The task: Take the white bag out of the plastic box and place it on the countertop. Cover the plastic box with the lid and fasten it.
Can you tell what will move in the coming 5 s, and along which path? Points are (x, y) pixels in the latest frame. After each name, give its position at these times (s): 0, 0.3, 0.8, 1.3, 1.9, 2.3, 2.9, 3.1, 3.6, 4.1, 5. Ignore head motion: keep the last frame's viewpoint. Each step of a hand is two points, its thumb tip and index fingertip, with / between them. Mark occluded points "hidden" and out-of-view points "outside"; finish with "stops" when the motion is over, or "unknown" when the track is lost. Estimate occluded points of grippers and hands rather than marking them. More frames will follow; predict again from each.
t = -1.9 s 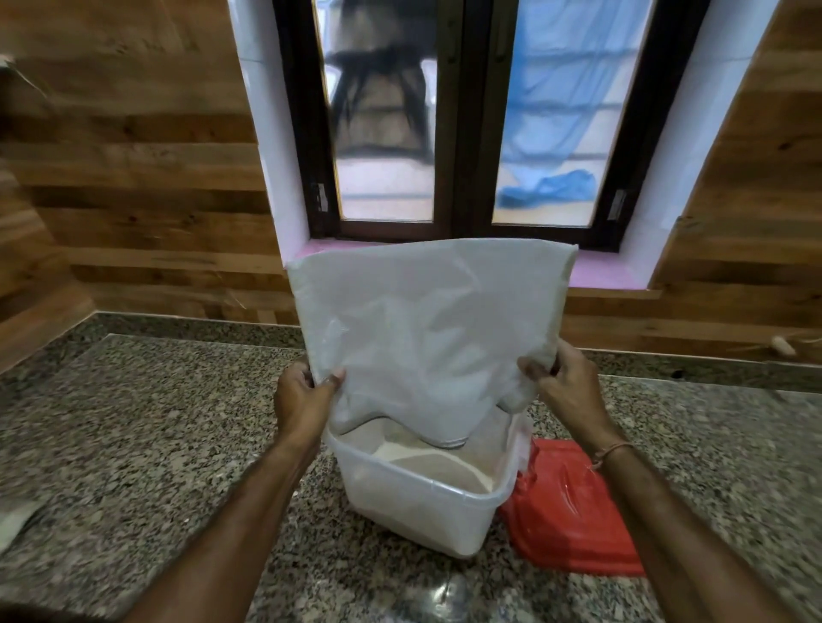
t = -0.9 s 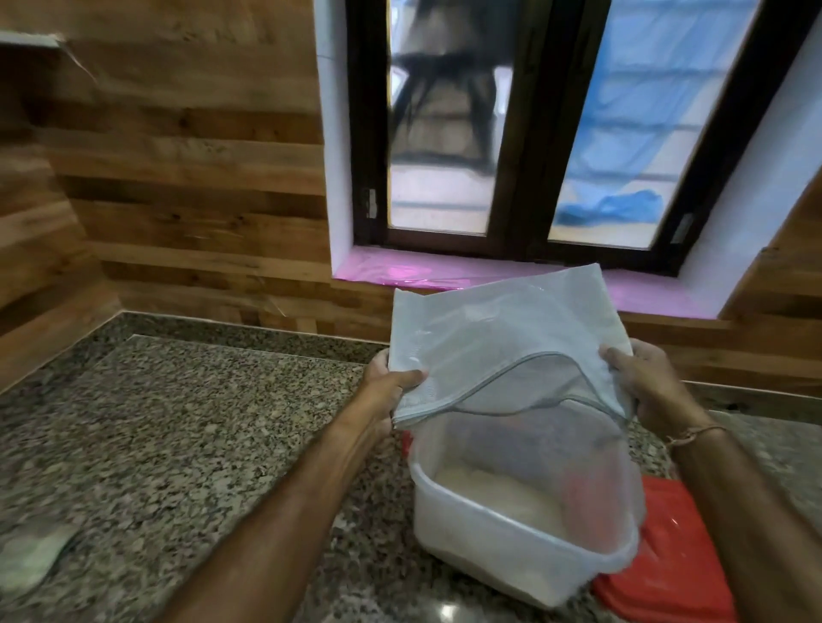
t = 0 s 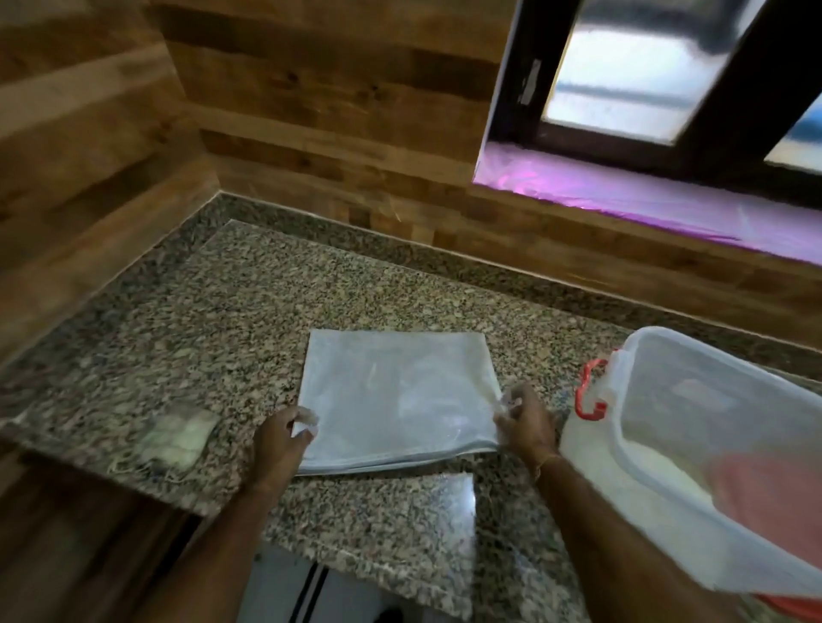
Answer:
white plastic bag: (398, 398) (403, 407) (409, 411) stops
red plastic lid: (771, 520) (771, 520) (771, 520) (771, 520) (788, 532) outside (821, 420) (755, 425) (728, 439) (740, 443) (742, 446)
left hand: (312, 439)/(313, 425) (321, 453)/(312, 424) (480, 359)/(449, 312) outside outside outside outside/(716, 341) (724, 389)/(625, 349) (699, 401)/(604, 354) (704, 403)/(598, 355) (672, 400)/(617, 356)
right hand: (502, 418)/(503, 405) (509, 441)/(495, 429) (562, 358)/(577, 319) outside outside outside outside outside outside outside outside

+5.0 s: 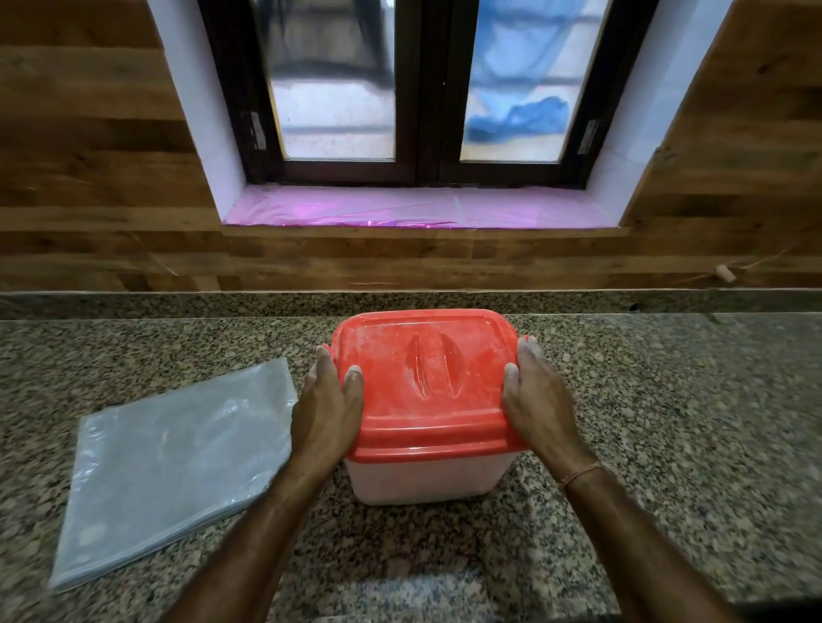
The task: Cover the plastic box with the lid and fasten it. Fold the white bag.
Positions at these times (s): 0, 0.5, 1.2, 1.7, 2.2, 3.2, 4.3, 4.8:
white plastic bag: (177, 462) (177, 462) (177, 462) (177, 462) (204, 453) (236, 471) (199, 474) (217, 503)
translucent plastic box: (429, 477) (431, 427) (422, 349) (423, 332) stops
red plastic lid: (432, 380) (434, 334) (425, 270) stops
left hand: (351, 361)/(318, 339) (365, 315)/(356, 333) (371, 257)/(363, 267) (314, 348)/(283, 346) (145, 507)/(98, 495) (179, 437)/(165, 448) (173, 459)/(168, 424) (200, 456)/(186, 459)
right hand: (509, 361)/(520, 337) (499, 320)/(503, 333) (476, 259)/(477, 275) (475, 330)/(457, 341) (287, 442)/(297, 446) (298, 454)/(302, 459) (277, 469)/(281, 484) (244, 478)/(244, 474)

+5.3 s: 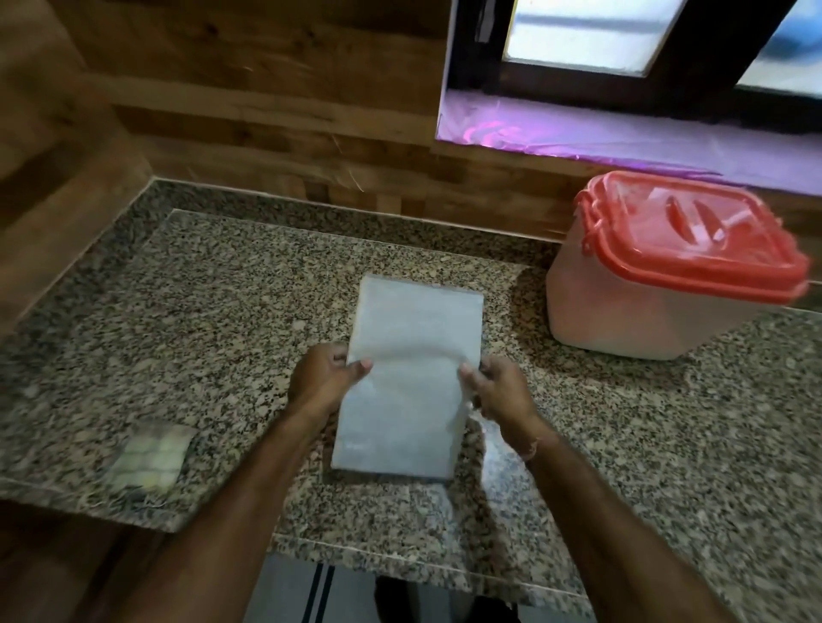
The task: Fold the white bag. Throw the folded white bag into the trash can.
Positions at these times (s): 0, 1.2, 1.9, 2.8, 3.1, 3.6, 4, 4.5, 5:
white plastic bag: (408, 376) (399, 430) outside outside outside outside outside stops
left hand: (371, 362)/(366, 360) (363, 444)/(359, 449) outside outside outside outside outside outside outside
right hand: (465, 367)/(461, 376) (445, 422)/(443, 429) outside outside outside outside outside outside outside

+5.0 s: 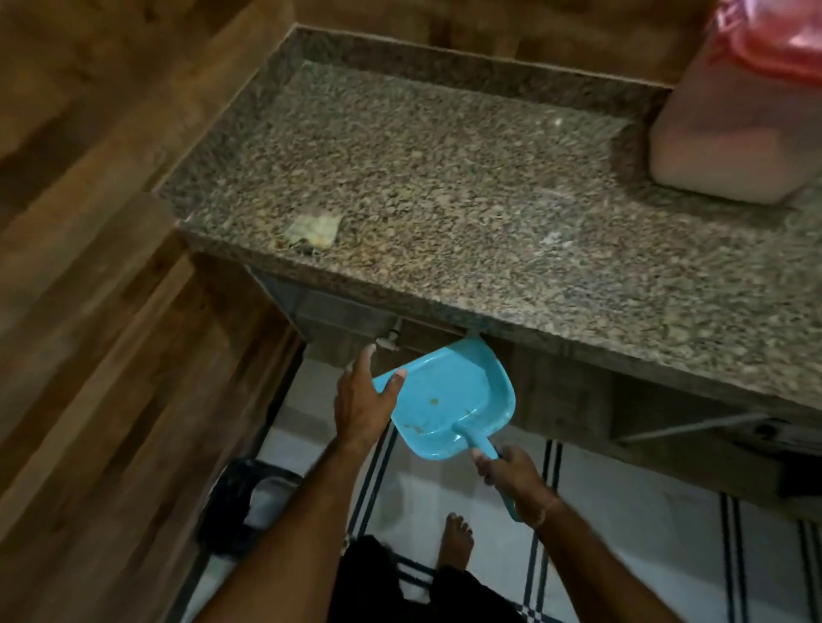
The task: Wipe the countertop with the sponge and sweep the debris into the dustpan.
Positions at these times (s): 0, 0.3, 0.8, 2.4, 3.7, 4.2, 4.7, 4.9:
blue dustpan: (450, 399) (468, 378) (460, 354) (566, 375) (619, 393) (660, 407) (734, 431) (763, 445)
pale yellow-green sponge cloth: (313, 231) (313, 231) (353, 230) (531, 221) hidden (678, 214) (795, 291) (745, 219)
left hand: (402, 371)/(372, 348) (410, 304)/(379, 283) (357, 242)/(342, 227) (525, 230)/(522, 217) unknown
right hand: (472, 452)/(474, 466) (490, 435)/(492, 442) (472, 416)/(469, 427) (572, 433)/(571, 431) (604, 452)/(609, 446) (641, 473)/(646, 461) (722, 497)/(725, 483) (756, 510)/(753, 498)

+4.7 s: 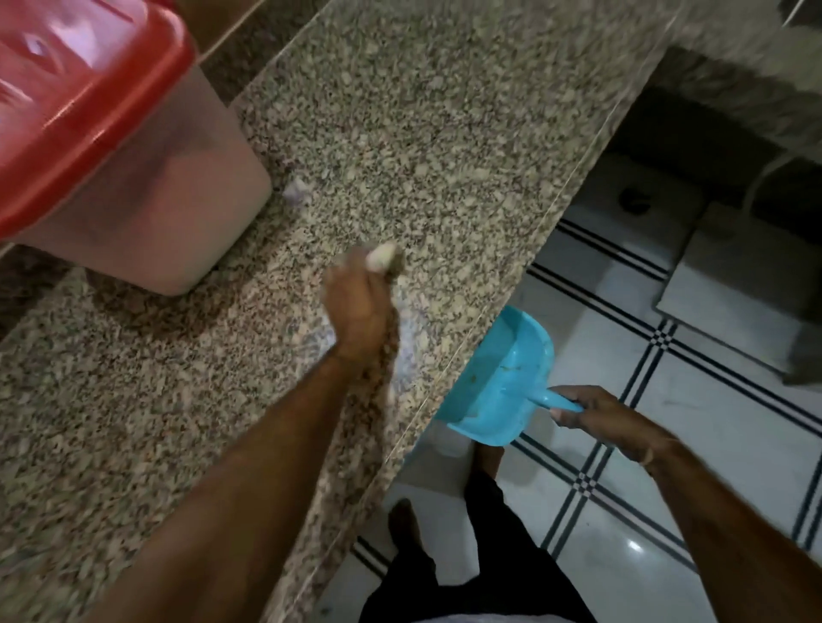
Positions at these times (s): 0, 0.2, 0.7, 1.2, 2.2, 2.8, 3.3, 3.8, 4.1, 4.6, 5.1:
blue dustpan: (498, 379) (515, 360) (511, 360) (470, 432) (408, 550) (410, 523) (427, 511) (430, 524) (424, 528) (409, 546) (418, 530)
pale yellow-green sponge cloth: (380, 258) (281, 227) (457, 228) (414, 404) (211, 511) (202, 566) (262, 562) (319, 500) (348, 484) (365, 481) (374, 512)
left hand: (374, 260)/(369, 253) (285, 232)/(260, 229) (460, 215)/(455, 219) (408, 398)/(421, 380) (219, 515)/(206, 506) (214, 573)/(191, 565) (289, 584)/(254, 567) (309, 495)/(324, 486) (337, 487)/(338, 464) (371, 491)/(352, 478) (375, 521)/(365, 514)
right hand: (551, 414)/(540, 399) (569, 390)/(557, 377) (563, 389)/(550, 376) (519, 481)/(509, 467) (468, 609)/(463, 618) (469, 560)/(460, 546) (504, 518)/(488, 508) (507, 531)/(492, 520) (488, 534)/(473, 522) (473, 546)/(459, 534) (464, 544)/(456, 532)

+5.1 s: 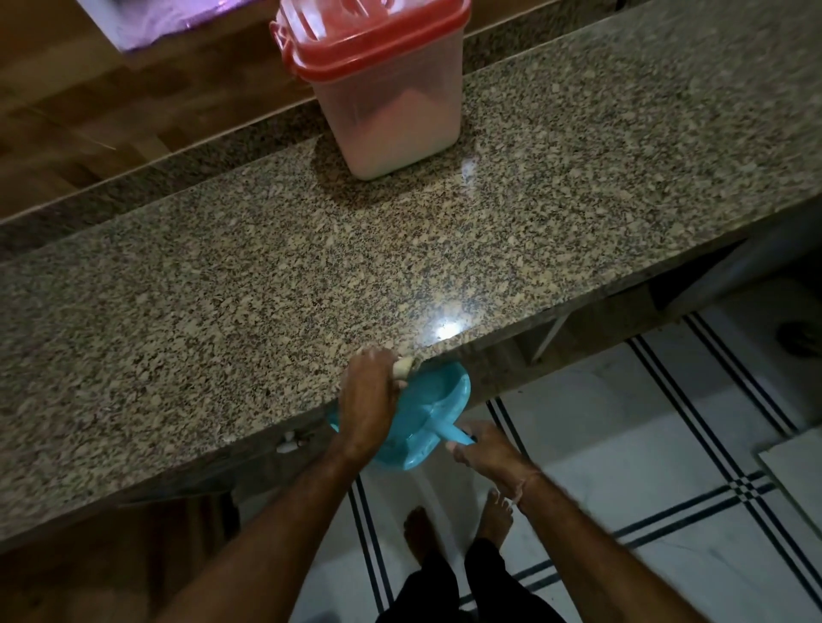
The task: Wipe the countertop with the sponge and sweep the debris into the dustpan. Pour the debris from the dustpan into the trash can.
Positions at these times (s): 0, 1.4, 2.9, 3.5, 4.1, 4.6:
blue dustpan: (421, 414) (403, 424) outside outside outside outside
pale yellow-green sponge cloth: (403, 369) (397, 354) outside outside outside outside
left hand: (401, 373)/(397, 367) (397, 363)/(393, 342) outside outside outside outside
right hand: (448, 444)/(446, 436) (445, 453)/(443, 446) outside outside outside outside

